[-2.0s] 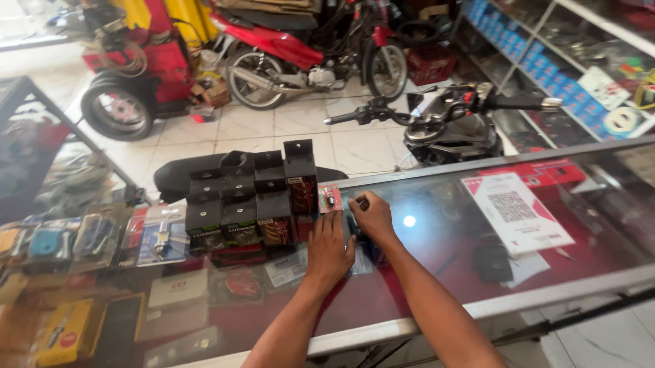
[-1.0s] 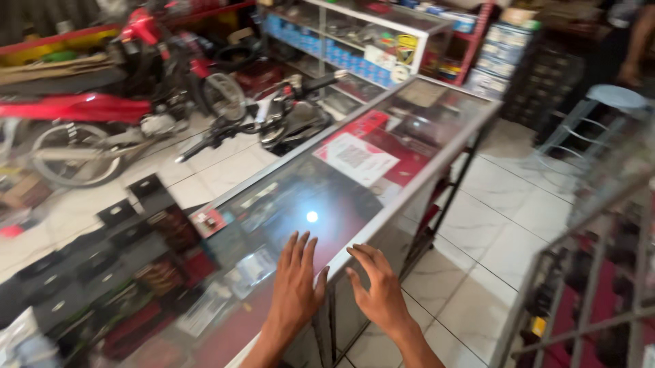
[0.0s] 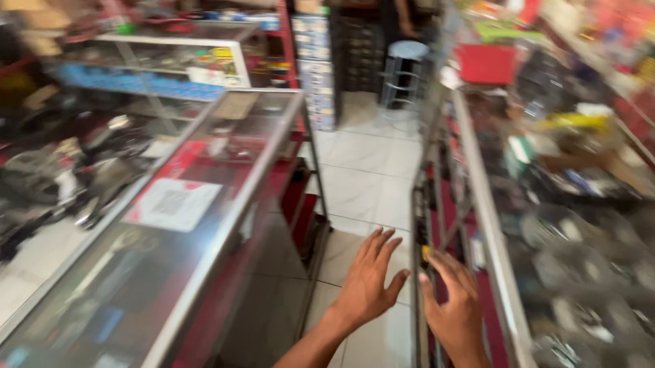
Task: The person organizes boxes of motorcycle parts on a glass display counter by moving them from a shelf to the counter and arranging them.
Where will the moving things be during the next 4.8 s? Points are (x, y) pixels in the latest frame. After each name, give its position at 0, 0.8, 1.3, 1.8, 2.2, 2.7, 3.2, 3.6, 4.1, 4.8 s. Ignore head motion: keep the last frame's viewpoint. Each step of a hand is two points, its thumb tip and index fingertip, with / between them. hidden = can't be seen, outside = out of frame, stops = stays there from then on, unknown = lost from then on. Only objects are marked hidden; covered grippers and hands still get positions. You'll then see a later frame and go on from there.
small light bulb blister pack: hidden outside outside outside outside outside outside outside outside (518, 292)
left hand: (404, 273)/(397, 238) (565, 282)/(580, 250) outside outside outside outside outside outside outside (528, 283)/(543, 239)
right hand: (423, 276)/(429, 254) (569, 290)/(586, 275) (650, 297)/outside outside outside outside outside outside outside (543, 300)/(533, 294)

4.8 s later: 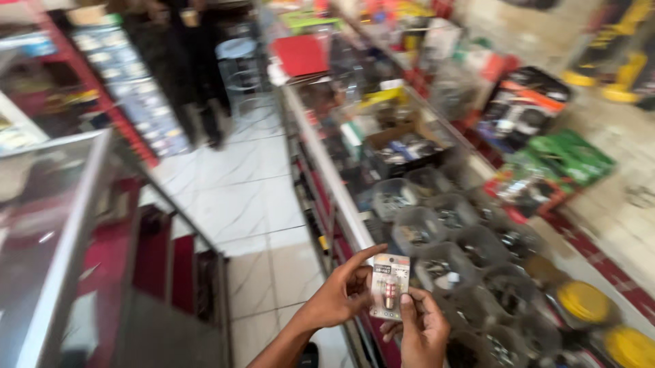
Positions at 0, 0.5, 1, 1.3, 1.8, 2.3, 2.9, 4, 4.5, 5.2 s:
small light bulb blister pack: (390, 287) (277, 330) outside outside outside outside outside hidden hidden hidden
left hand: (383, 302)/(385, 246) outside/(258, 297) outside outside outside outside outside outside outside outside/(159, 357)
right hand: (405, 297)/(398, 291) (301, 316)/(295, 314) outside outside outside outside outside outside outside (207, 367)/(205, 342)

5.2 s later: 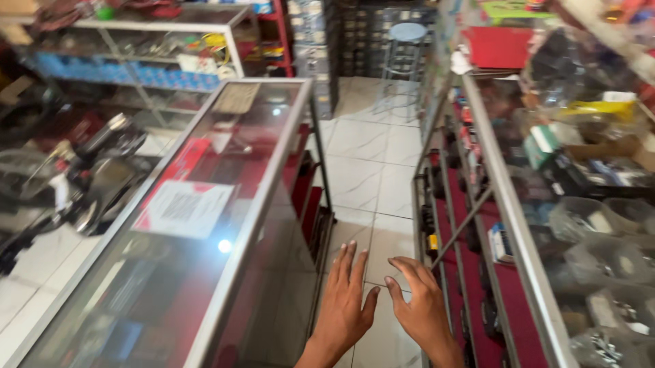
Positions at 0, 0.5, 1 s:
left hand: (374, 290)/(363, 253) (502, 267)/(498, 227) (567, 267)/(581, 232)
right hand: (388, 279)/(391, 261) (511, 263)/(520, 246) (585, 272)/(602, 262)

